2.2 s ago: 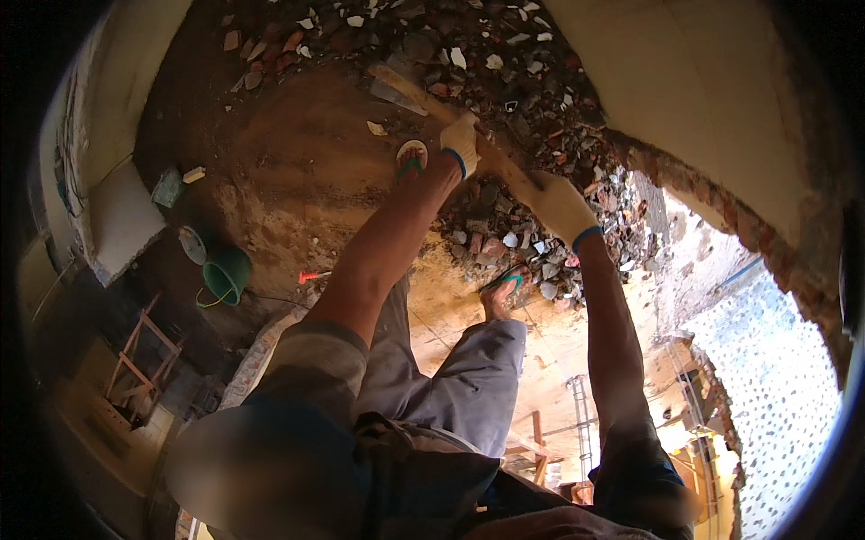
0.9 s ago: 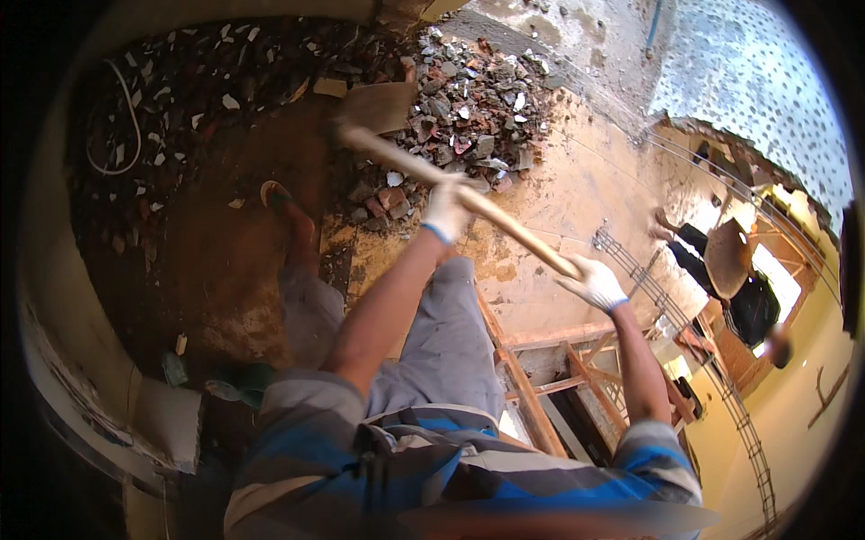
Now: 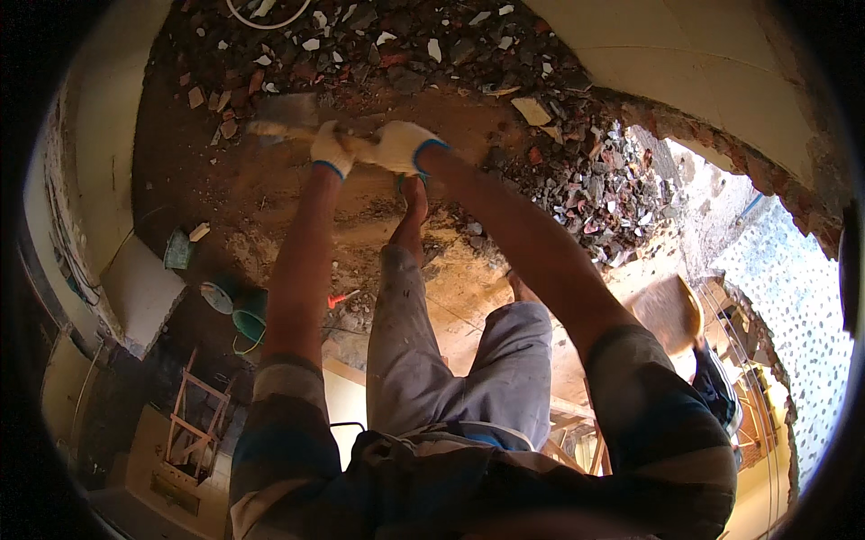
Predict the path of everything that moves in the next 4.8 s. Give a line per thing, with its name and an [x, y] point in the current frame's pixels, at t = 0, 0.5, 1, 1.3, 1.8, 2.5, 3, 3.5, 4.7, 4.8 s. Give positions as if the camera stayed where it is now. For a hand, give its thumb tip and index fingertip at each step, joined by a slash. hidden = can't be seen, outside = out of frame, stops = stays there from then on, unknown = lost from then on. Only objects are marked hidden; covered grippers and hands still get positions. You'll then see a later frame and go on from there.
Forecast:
wooden-handled hoe: [311, 136] [509, 143] [607, 232] [647, 262] [628, 283] [293, 122] [434, 133] [571, 218] [615, 266] [588, 233]
left hand: [332, 119]/[340, 119] [538, 150]/[537, 157] [611, 245]/[603, 248] [650, 269]/[641, 272] [639, 315]/[636, 317] [312, 114]/[322, 124] [454, 135]/[443, 144] [576, 227]/[571, 233] [630, 309]/[625, 310] [596, 261]/[591, 265]
right hand: [352, 154]/[388, 158] [576, 218]/[578, 212] [622, 314]/[614, 305] [647, 353]/[635, 345] [626, 403]/[632, 394] [353, 184]/[348, 169] [493, 212]/[491, 194] [601, 302]/[595, 296] [623, 391]/[627, 379] [601, 363]/[598, 347]

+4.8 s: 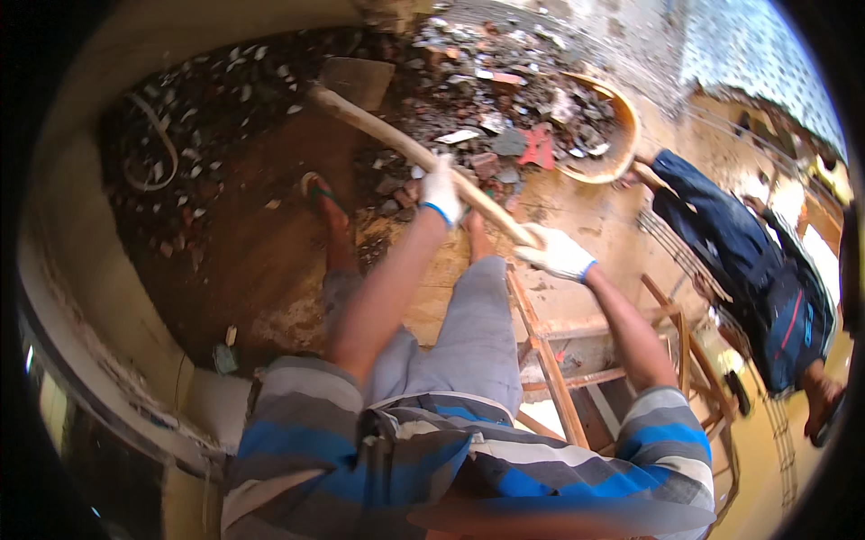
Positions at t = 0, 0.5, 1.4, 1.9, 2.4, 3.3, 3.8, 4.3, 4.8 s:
wooden-handled hoe: [399, 142] [292, 158] [415, 153] [410, 152] [411, 152] [440, 119] [416, 130] [409, 134] [406, 127]
flat red plastic scraper: [537, 146] [537, 146] [537, 146] [537, 146] [537, 146] [570, 105] [570, 106] [556, 115] [598, 148]
left hand: [449, 155]/[454, 162] [309, 147]/[314, 153] [424, 154]/[425, 161] [427, 150]/[426, 156] [427, 153]/[431, 163] [458, 133]/[457, 138] [429, 144]/[424, 151] [424, 147]/[417, 154] [421, 146]/[418, 150]
right hand: [517, 254]/[518, 238] [342, 202]/[359, 201] [476, 223]/[486, 237] [474, 214]/[485, 222] [479, 210]/[483, 229] [585, 121]/[584, 124] [575, 121]/[568, 125] [556, 136]/[560, 142] [611, 182]/[619, 174]

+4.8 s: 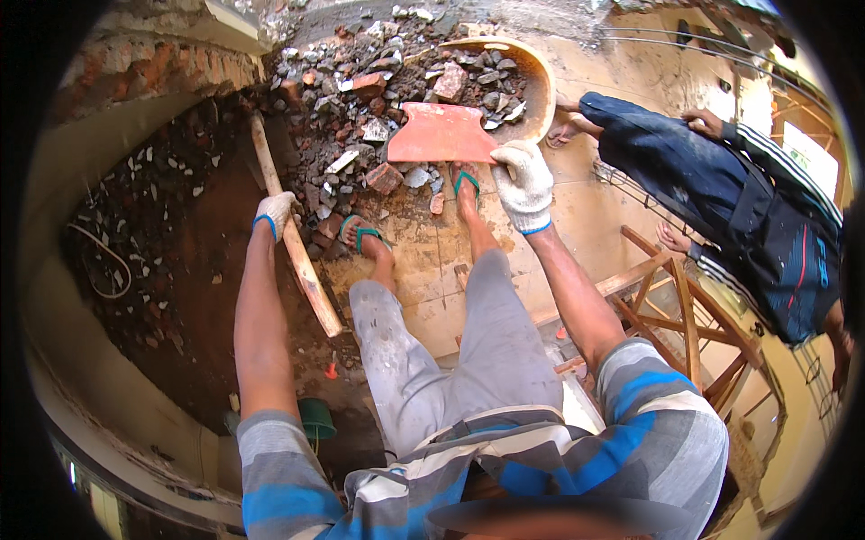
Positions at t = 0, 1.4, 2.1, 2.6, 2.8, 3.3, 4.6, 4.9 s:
wooden-handled hoe: [273, 186] [273, 204] [275, 218] [275, 207] [274, 212] [279, 226] [270, 219] [277, 217]
flat red plastic scraper: [441, 135] [354, 228] [339, 241] [384, 241] [518, 323] [732, 466] hidden hidden
left hand: [293, 199]/[295, 203] [309, 240]/[282, 203] [303, 247]/[297, 238] [295, 239]/[272, 211] [294, 244]/[282, 230] [300, 264]/[297, 265] [303, 240]/[314, 247] [309, 224]/[313, 232]
right hand: [493, 166]/[495, 153] [372, 205]/[367, 197] [351, 196]/[352, 206] [410, 211]/[414, 210] [546, 293]/[540, 291] [706, 467]/[707, 460] [299, 302]/[310, 313] [295, 289]/[296, 291]

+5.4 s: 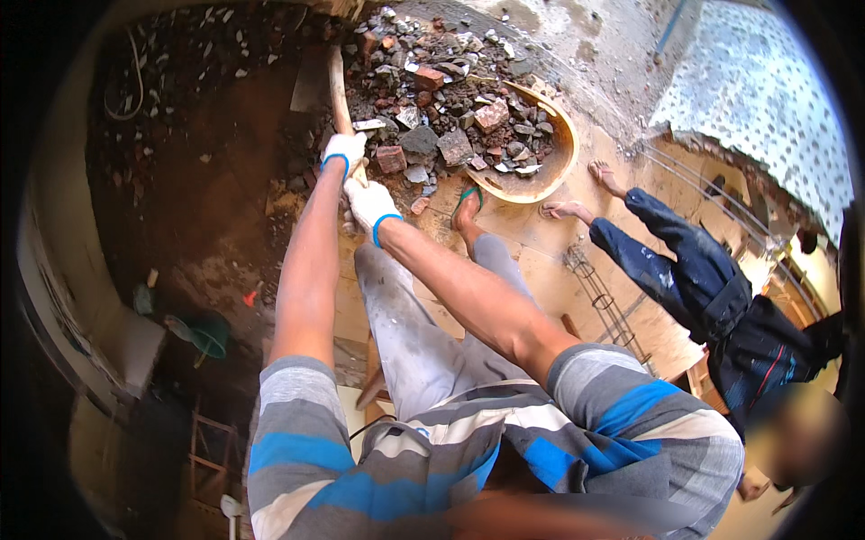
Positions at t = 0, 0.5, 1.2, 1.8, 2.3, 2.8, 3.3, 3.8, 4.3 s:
wooden-handled hoe: [342, 119] [330, 109] [303, 159] [260, 189] [317, 151] [447, 140] [517, 160] [331, 212] [296, 210]
left hand: [364, 135]/[358, 149] [355, 115]/[348, 126] [328, 162]/[329, 167] [282, 179]/[289, 190] [345, 145]/[346, 151] [474, 138]/[467, 150] [546, 163]/[548, 168] [343, 193]/[354, 196] [314, 191]/[322, 194]
right hand: [343, 182]/[342, 196] [332, 177]/[334, 191] [382, 246]/[389, 225] [296, 222]/[308, 208] [369, 190]/[380, 187] [530, 199]/[522, 193] [621, 268]/[623, 248] [457, 249]/[453, 227] [332, 222]/[347, 215]

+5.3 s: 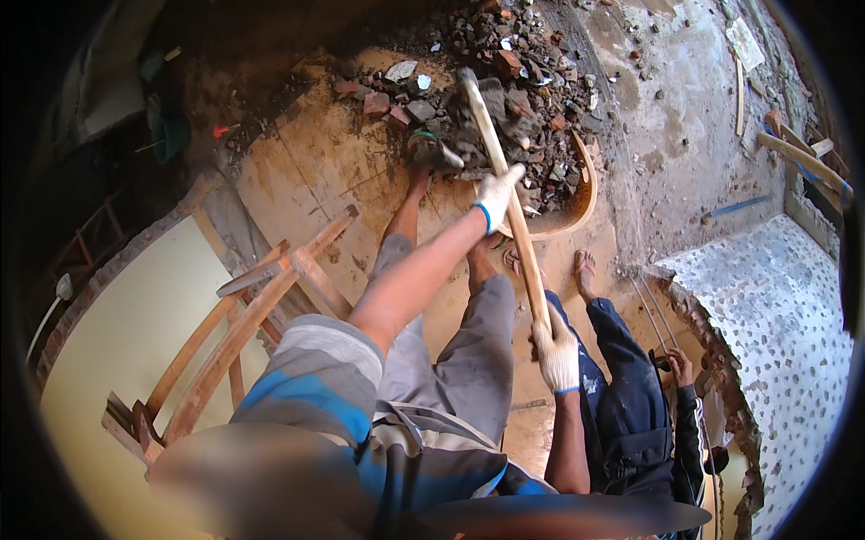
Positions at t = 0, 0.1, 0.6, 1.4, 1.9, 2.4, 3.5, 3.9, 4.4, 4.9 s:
wooden-handled hoe: [497, 159] [504, 183] [450, 138] [456, 104] [522, 176] [450, 89] [386, 8] [363, 12] [402, 47] [487, 144]
small gray-green pipe fitting: hidden hidden hidden hidden hidden hidden [378, 76] [270, 61] [109, 99] [53, 225]
left hand: [522, 173]/[519, 185] [532, 204]/[528, 214] [485, 169]/[481, 177] [482, 127]/[465, 132] [558, 215]/[555, 229] [437, 107]/[441, 114] [373, 78]/[378, 73] [270, 62]/[274, 53] [119, 111]/[91, 113] [47, 238]/[52, 202]
right hand: [539, 322]/[541, 305] [544, 349]/[552, 331] [499, 310]/[510, 299] [466, 156]/[467, 174] [566, 361]/[569, 350] [488, 181]/[489, 188] [419, 17]/[424, 31] [393, 27]/[402, 43] [440, 94]/[447, 112] [515, 229]/[523, 237]

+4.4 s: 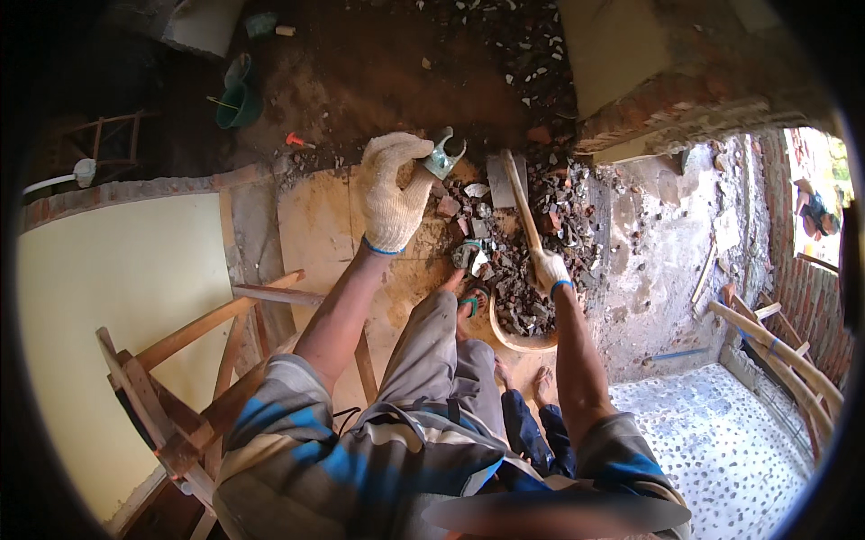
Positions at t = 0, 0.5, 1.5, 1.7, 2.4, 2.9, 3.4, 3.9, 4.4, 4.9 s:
wooden-handled hoe: [523, 207] [536, 285] [520, 266] [516, 254] [502, 224] [503, 222] [505, 219] [512, 208] [471, 115] outside
small gray-green pipe fitting: [442, 155] [373, 212] hidden hidden hidden hidden hidden hidden hidden hidden
left hand: [430, 163]/[425, 146] [375, 222]/[369, 184] [359, 263]/[363, 262] [347, 179]/[358, 184] [294, 265]/[286, 260] [262, 229]/[267, 238] [259, 218]/[261, 223] [242, 131]/[245, 139] [249, 132]/[251, 140] [328, 9]/[341, 34]
right hand: [533, 250]/[530, 262] [533, 342]/[533, 348] [517, 305]/[517, 316] [510, 292]/[515, 300] [496, 242]/[505, 248] [498, 243]/[510, 249] [492, 248]/[498, 255] [498, 236]/[506, 245] [450, 130]/[456, 142] [293, 24]/[311, 26]

